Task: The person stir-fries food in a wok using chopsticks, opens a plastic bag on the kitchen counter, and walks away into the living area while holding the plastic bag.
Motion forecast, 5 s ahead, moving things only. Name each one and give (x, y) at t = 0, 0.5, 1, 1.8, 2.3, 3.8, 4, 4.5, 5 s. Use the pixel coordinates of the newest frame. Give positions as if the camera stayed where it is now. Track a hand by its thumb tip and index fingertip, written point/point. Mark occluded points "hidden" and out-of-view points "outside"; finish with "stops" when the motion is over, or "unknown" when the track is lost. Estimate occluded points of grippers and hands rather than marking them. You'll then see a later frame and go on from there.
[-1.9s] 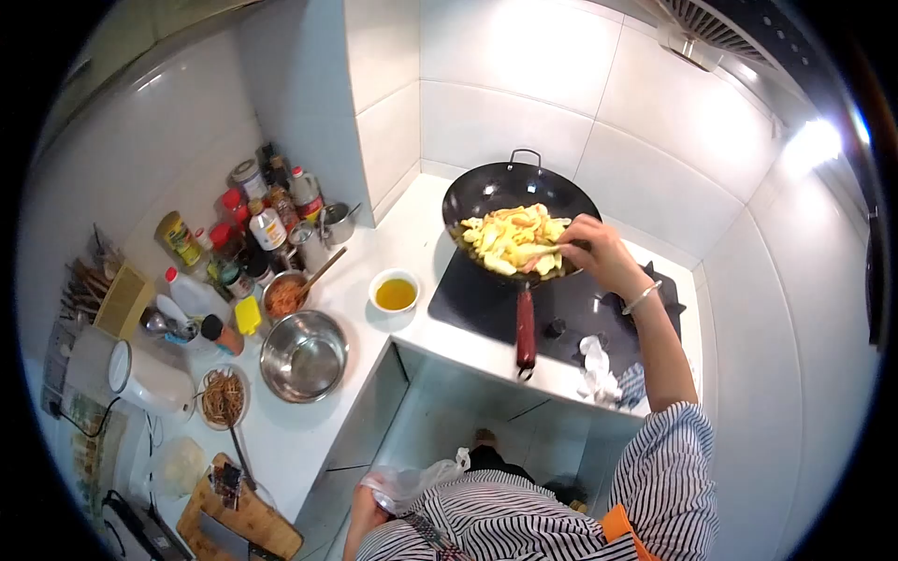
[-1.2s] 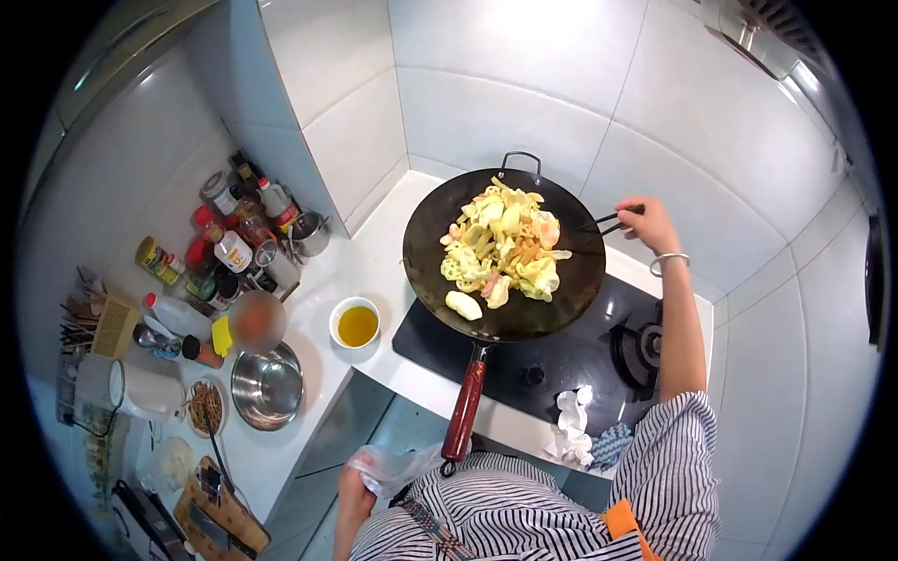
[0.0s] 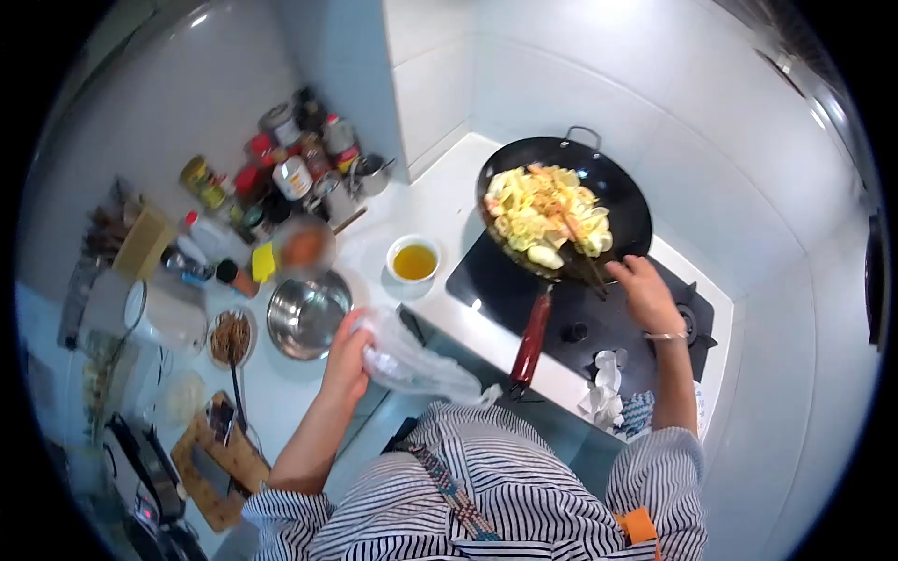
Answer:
pair of dark chopsticks: (586, 264) (586, 264) (586, 264) (586, 264) (586, 264) (586, 264) (586, 264) (581, 247) (583, 237)
clear plastic bag: (415, 365) (402, 350) (411, 391) (419, 391) (438, 387) (266, 299) stops
left hand: (372, 335)/(370, 309) (367, 355)/(372, 353) (382, 385)/(395, 383) (424, 392)/(429, 399) (400, 377)/(407, 378) (218, 333)/(213, 327) (368, 267)/(366, 245) (597, 288)/(609, 276) (581, 254)/(590, 244)
right hand: (630, 287)/(615, 268) (416, 356)/(406, 327) (372, 406)/(364, 399) (379, 417)/(374, 409) (373, 413)/(368, 405) (614, 127)/(611, 128) (619, 132)/(617, 135) (616, 138)/(615, 142) (610, 121)/(610, 126)

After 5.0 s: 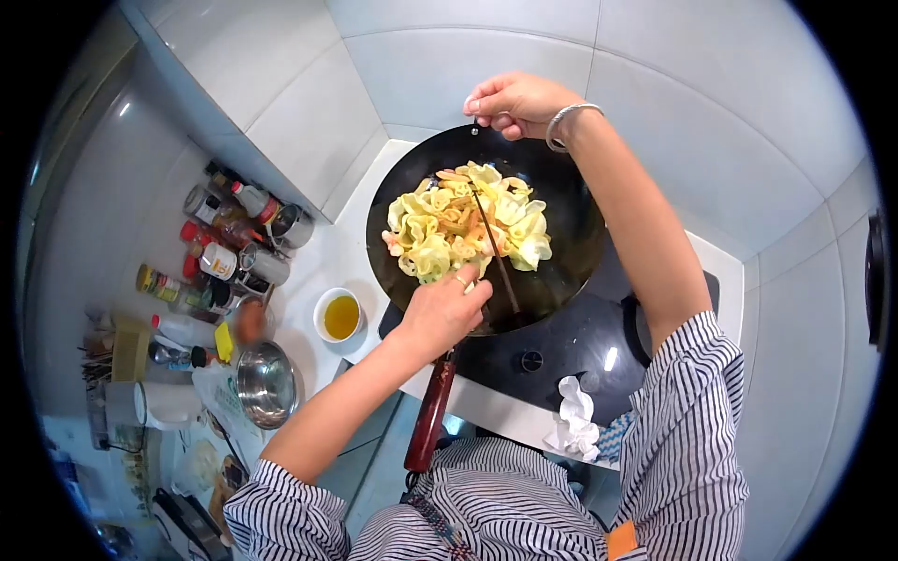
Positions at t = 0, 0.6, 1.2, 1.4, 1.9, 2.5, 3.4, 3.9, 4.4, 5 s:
pair of dark chopsticks: (494, 266) (466, 257) (423, 234) (424, 233) (335, 287) (311, 313) (333, 290) (331, 293) (354, 287) (418, 258)
left hand: (474, 307)/(481, 294) (473, 277)/(483, 267) (475, 234)/(476, 228) (478, 231)/(479, 226) (349, 284)/(352, 273) (320, 312)/(320, 307) (338, 293)/(339, 286) (335, 295)/(336, 288) (355, 296)/(356, 286) (415, 295)/(418, 277)
right hand: (468, 109)/(473, 115) (515, 121)/(519, 129) (554, 135)/(557, 145) (551, 133)/(554, 143) (464, 143)/(466, 147) (407, 168)/(409, 169) (420, 86)/(420, 83) (437, 164)/(439, 161) (486, 147)/(473, 124) (391, 284)/(401, 272)

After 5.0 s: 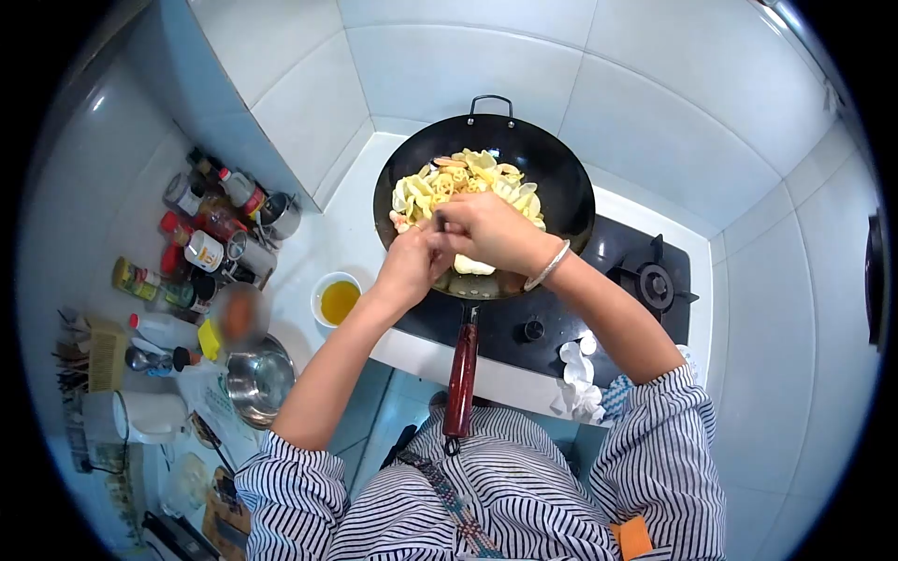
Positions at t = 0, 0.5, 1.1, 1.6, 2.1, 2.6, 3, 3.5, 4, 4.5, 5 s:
pair of dark chopsticks: (439, 227) (444, 231) (492, 198) (544, 228) (490, 225) (491, 215) (497, 197) (496, 201) (485, 205) (500, 189) (451, 175)
left hand: (448, 255)/(449, 239) (401, 297)/(404, 283) (361, 355)/(367, 342) (399, 313)/(402, 301) (476, 257)/(471, 250) (479, 241)/(472, 240) (468, 216)/(463, 222) (467, 218)/(467, 221) (456, 215)/(454, 216) (410, 229)/(403, 221) (343, 307)/(348, 317)
right hand: (437, 239)/(444, 229) (454, 223)/(454, 218) (482, 204)/(492, 200) (511, 246)/(516, 237) (488, 254)/(493, 241) (488, 234)/(496, 223) (494, 214)/(498, 209) (482, 221)/(481, 205) (474, 229)/(471, 205) (505, 206)/(504, 188) (425, 176)/(439, 170)

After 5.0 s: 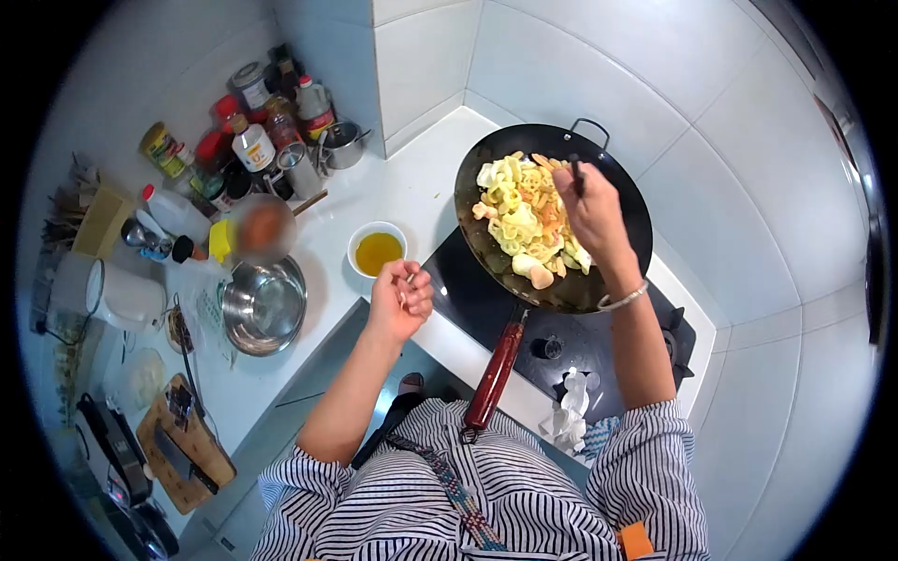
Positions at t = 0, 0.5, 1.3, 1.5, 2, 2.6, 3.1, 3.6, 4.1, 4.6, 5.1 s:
pair of dark chopsticks: (578, 185) (575, 212) (592, 191) (548, 218) (654, 199) (555, 240) (621, 186) (576, 218) (591, 233) (643, 224) (560, 237)
heap of colourful fried crackers: (530, 213) (538, 208) (531, 216) (531, 215) (560, 222) (530, 216) (553, 216) (547, 242) (558, 230) (554, 218) (537, 213)
left hand: (404, 261)/(406, 274) (354, 350)/(365, 359) (347, 351)/(359, 358) (352, 348)/(364, 357) (349, 354)/(358, 361) (361, 353)/(370, 361) (350, 363)/(359, 363) (354, 355)/(365, 356) (363, 350)/(373, 352) (358, 360)/(365, 368) (383, 281)/(387, 281)
right hand: (557, 175)/(565, 175) (561, 210)/(564, 213) (601, 181)/(600, 181) (543, 222)/(542, 215) (659, 188)/(661, 186) (555, 249)/(552, 238) (617, 180)/(617, 180) (568, 229)/(565, 220) (593, 233)/(590, 228) (637, 218)/(637, 218) (562, 227)/(558, 225)

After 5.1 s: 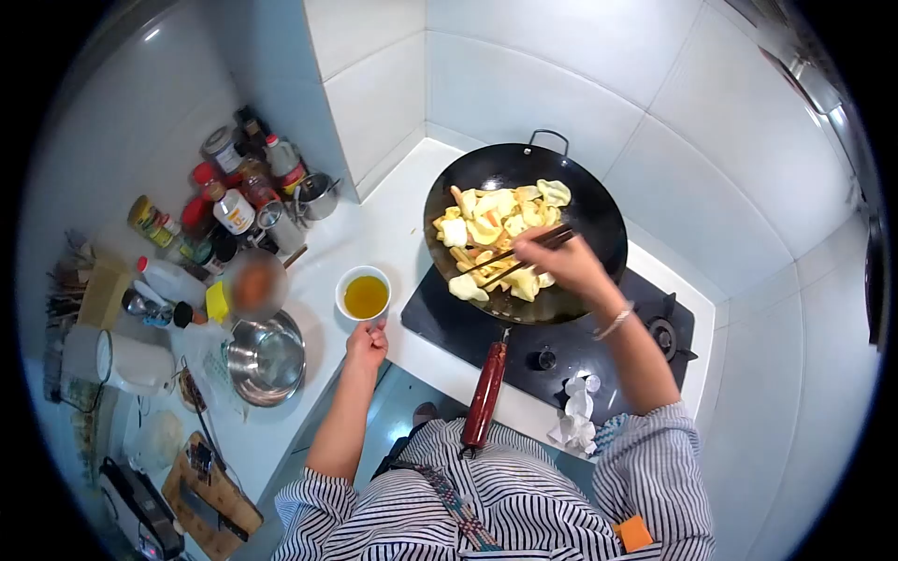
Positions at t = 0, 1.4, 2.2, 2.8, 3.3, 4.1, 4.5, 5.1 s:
pair of dark chopsticks: (522, 255) (580, 235) (645, 217) (533, 211) (586, 257) (525, 257) (562, 271) (522, 280)
small white bowl of oil: (365, 295) (353, 262) stops
heap of colourful fried crackers: (500, 236) (526, 235) (536, 230) (508, 231) (553, 231) stops
left hand: (372, 322)/(376, 321) (476, 329)/(474, 307) (427, 349)/(427, 340) (474, 319)/(472, 298) (428, 332)/(431, 321) (416, 353)/(419, 344) (414, 358)/(417, 351) (410, 363)/(413, 356)
right hand: (521, 246)/(519, 244) (577, 235)/(576, 231) (648, 205)/(646, 201) (532, 200)/(528, 197) (580, 262)/(571, 254) (525, 255)/(518, 250) (566, 271)/(559, 267) (524, 286)/(519, 278)

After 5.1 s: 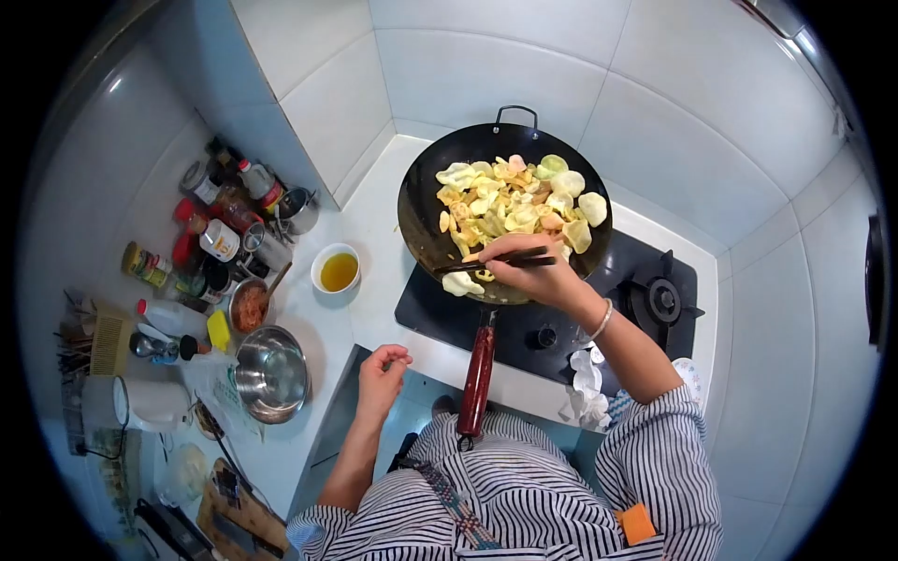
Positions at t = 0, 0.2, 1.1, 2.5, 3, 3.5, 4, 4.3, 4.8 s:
pair of dark chopsticks: (494, 261) (492, 261) (561, 212) (550, 231) (594, 186) (500, 194) (621, 178) (559, 191) (514, 186)
heap of colourful fried crackers: (514, 210) (514, 210) (518, 202) (515, 216) (505, 214) (472, 223) (510, 210) (480, 211) (478, 218)
left hand: (403, 360)/(405, 353) (404, 362)/(406, 353) (397, 366)/(400, 358) (406, 371)/(407, 365) (395, 380)/(396, 374) stops
right hand: (496, 266)/(491, 260) (492, 265)/(488, 258) (559, 217)/(555, 209) (543, 240)/(538, 233) (580, 184)/(578, 181) (493, 193)/(488, 192) (613, 173)/(609, 170) (559, 183)/(557, 178) (512, 181)/(509, 179)

